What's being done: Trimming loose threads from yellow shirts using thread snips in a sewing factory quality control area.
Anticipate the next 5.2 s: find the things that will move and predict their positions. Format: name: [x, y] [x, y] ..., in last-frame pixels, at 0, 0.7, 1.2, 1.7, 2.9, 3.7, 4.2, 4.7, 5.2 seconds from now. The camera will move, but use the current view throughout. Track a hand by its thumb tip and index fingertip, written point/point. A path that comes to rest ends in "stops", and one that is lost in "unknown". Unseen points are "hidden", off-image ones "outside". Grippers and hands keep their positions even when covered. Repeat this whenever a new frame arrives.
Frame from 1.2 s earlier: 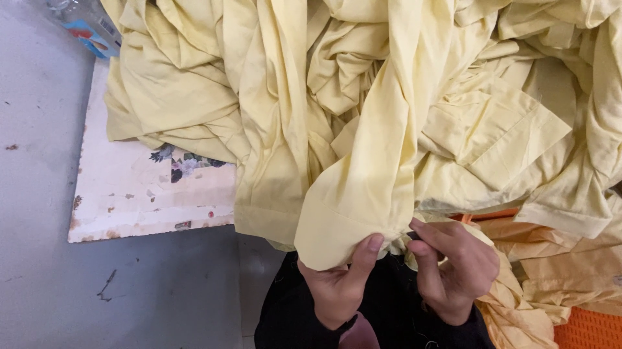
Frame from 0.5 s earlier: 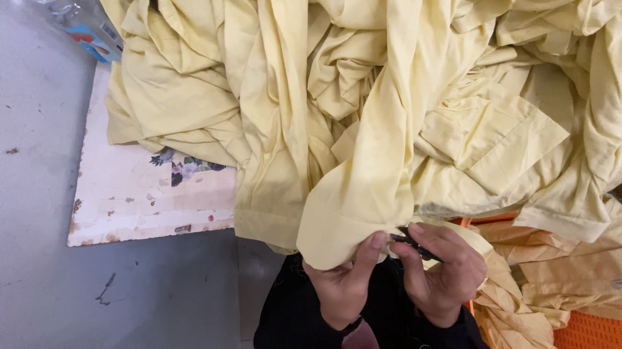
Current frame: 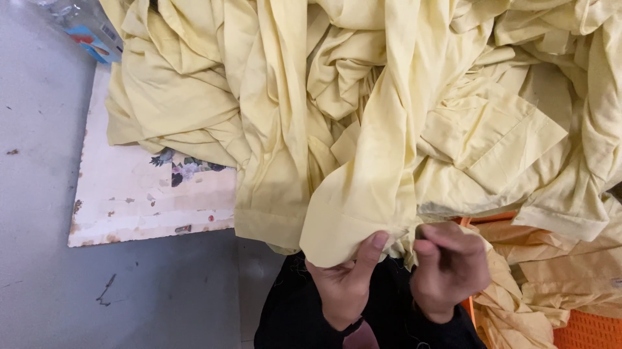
yellow long-sleeved shirt: [381, 165] [358, 80] [385, 99] [379, 82] [383, 141] [387, 141] [393, 146] stops
black thread snips: [437, 254] [479, 197] [432, 213] [419, 182] [461, 253] [406, 280] [412, 249] [418, 236] [407, 230]
left hand: [385, 237]/[359, 207] [359, 173]/[335, 142] [361, 205]/[368, 175] [376, 188]/[354, 182] [368, 224]/[360, 197] [386, 271]/[377, 216] [371, 246]/[382, 230] [363, 247]/[376, 221] [366, 252]/[383, 225]
right hand: [416, 241]/[432, 232] [465, 175]/[444, 148] [380, 194]/[395, 172] [384, 158]/[387, 170] [423, 221]/[430, 219] [388, 256]/[386, 218] [384, 229]/[377, 232] [398, 241]/[413, 212] [383, 235]/[393, 225]

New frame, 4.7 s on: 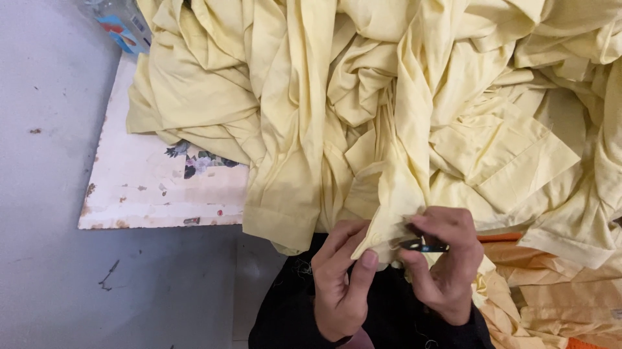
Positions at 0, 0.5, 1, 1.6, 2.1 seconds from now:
yellow long-sleeved shirt: [408, 160] [410, 158] [427, 144] [432, 148] [423, 160]
black thread snips: [424, 246] [414, 240] [544, 236] [546, 201] [515, 213]
left hand: [371, 252]/[385, 227] [373, 256]/[391, 232] [382, 231]/[368, 193] [358, 199]/[366, 170] [372, 220]/[375, 191]
right hand: [404, 249]/[421, 222] [390, 242]/[400, 233] [511, 201]/[496, 207] [515, 192]/[536, 183] [474, 208]/[486, 193]

